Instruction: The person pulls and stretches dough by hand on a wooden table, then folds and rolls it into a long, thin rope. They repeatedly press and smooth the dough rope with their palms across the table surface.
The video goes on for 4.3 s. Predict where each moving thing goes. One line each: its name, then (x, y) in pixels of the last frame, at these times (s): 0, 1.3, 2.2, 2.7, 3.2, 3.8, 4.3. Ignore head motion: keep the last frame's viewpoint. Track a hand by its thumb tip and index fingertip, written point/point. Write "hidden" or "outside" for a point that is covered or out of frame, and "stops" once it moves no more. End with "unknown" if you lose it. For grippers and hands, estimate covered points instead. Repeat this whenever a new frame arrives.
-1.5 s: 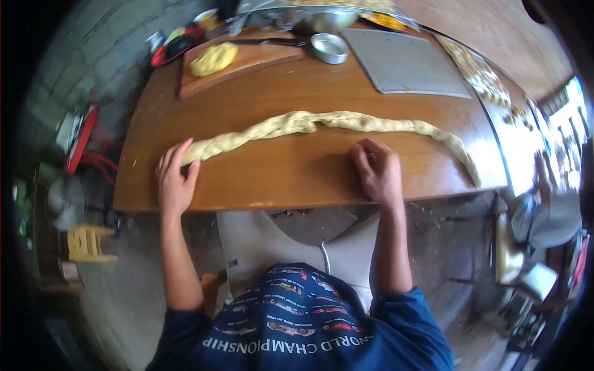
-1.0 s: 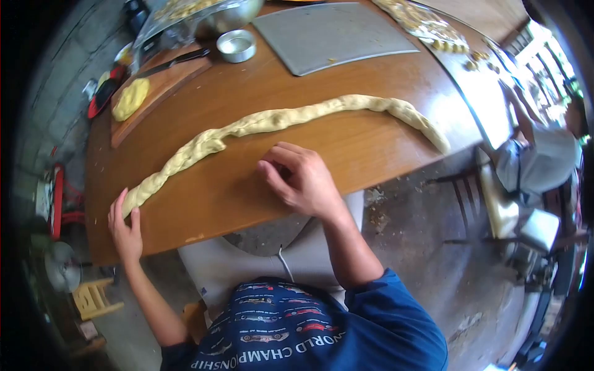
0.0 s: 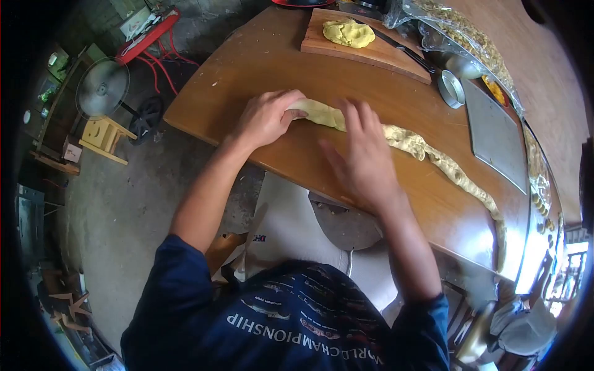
long dough rope: (413, 143) (395, 137) (403, 140) (409, 142) (414, 143) (410, 143) (403, 138)
left hand: (297, 112)/(300, 103) (284, 121)/(275, 92) (282, 88)/(277, 70) (279, 87)/(273, 63) (325, 80)/(320, 66) (288, 140)/(293, 105) (266, 60)/(262, 45)
right hand: (328, 139)/(341, 112) (294, 119)/(326, 96) (295, 78)/(322, 70) (299, 96)/(312, 88) (344, 89)/(370, 78) (327, 131)/(347, 106) (296, 60)/(304, 51)

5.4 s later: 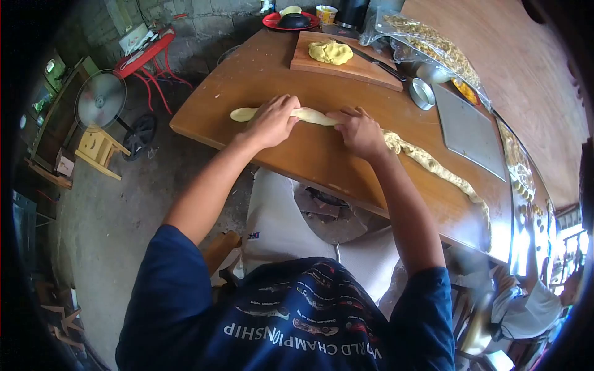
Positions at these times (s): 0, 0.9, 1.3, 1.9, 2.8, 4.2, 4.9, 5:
long dough rope: (393, 142) (376, 133) (377, 135) (368, 134) (370, 147) (371, 147) (363, 160) (364, 150)
left hand: (297, 121)/(299, 104) (286, 144)/(292, 121) (289, 108)/(286, 107) (282, 101)/(271, 107) (369, 123)/(365, 109) (364, 122)/(363, 105) (359, 150)/(358, 127) (363, 128)/(361, 108)
right hand: (337, 129)/(330, 114) (310, 146)/(307, 125) (296, 118)/(299, 117) (372, 139)/(377, 126) (376, 122)/(384, 117) (373, 117)/(380, 112) (367, 152)/(387, 141) (372, 129)/(393, 124)

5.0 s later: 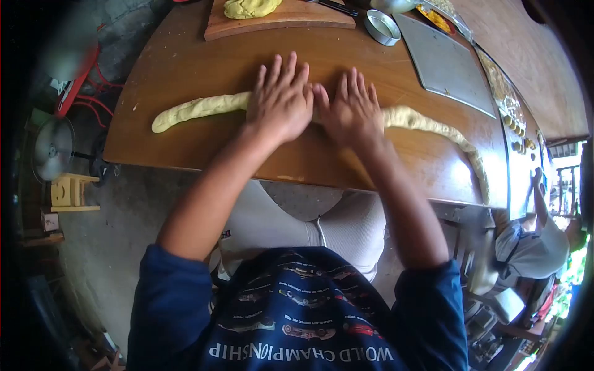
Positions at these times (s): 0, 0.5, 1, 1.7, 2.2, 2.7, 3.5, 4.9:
long dough rope: (316, 115) (311, 134) (316, 82) (347, 140) (360, 108) (365, 126) (354, 135) (327, 96)
left hand: (307, 88)/(300, 62) (288, 152)/(286, 108) (287, 58)/(273, 42) (319, 147)/(328, 108) (352, 92)/(344, 84) (367, 95)/(360, 65) (357, 101)/(359, 65) (312, 57)/(308, 38)
right hand: (319, 88)/(348, 73) (324, 137)/(341, 103) (318, 44)/(342, 40) (377, 146)/(382, 110) (388, 100)/(392, 93) (365, 88)/(377, 70) (362, 96)/(371, 80) (332, 56)/(346, 45)

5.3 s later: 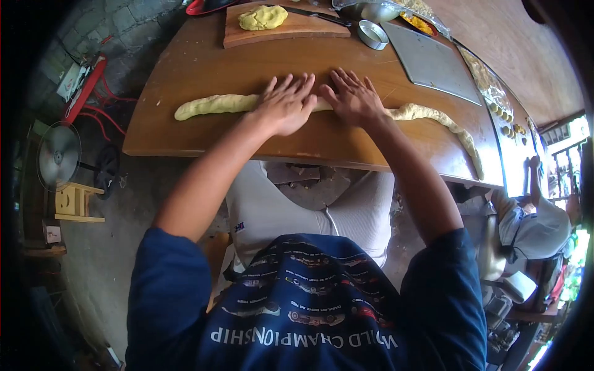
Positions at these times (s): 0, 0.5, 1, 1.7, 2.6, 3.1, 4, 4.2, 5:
long dough rope: (325, 105) (307, 93) (297, 97) (314, 85) (262, 94) (277, 93) (269, 92) (277, 90) (260, 83)
left hand: (313, 98)/(308, 75) (277, 73)/(270, 56) (263, 93)/(258, 71) (204, 70)/(198, 55) (191, 97)/(187, 76) (190, 99)/(186, 84) (187, 85)/(182, 69) (188, 86)/(184, 73) (170, 83)/(167, 70)
right hand: (323, 91)/(336, 71) (296, 64)/(321, 50) (303, 83)/(307, 67) (242, 60)/(259, 48) (198, 90)/(208, 71) (204, 97)/(211, 88) (201, 81)/(218, 52) (199, 82)/(211, 61) (181, 70)/(194, 57)

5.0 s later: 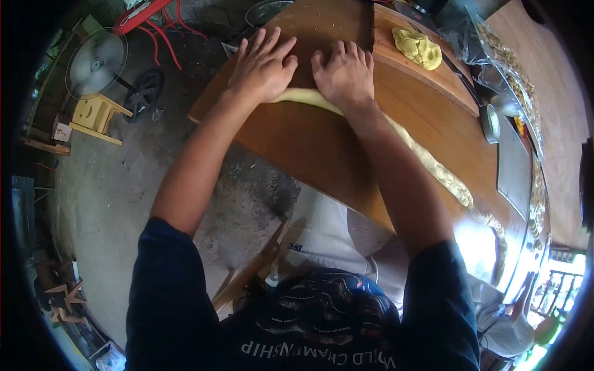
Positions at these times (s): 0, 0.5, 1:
long dough rope: (401, 133) (424, 170) (428, 161)
left hand: (290, 60)/(289, 39) (285, 100)/(281, 64) (343, 73)/(334, 45)
right hand: (317, 56)/(335, 47) (312, 139)/(313, 113) (357, 85)/(372, 68)

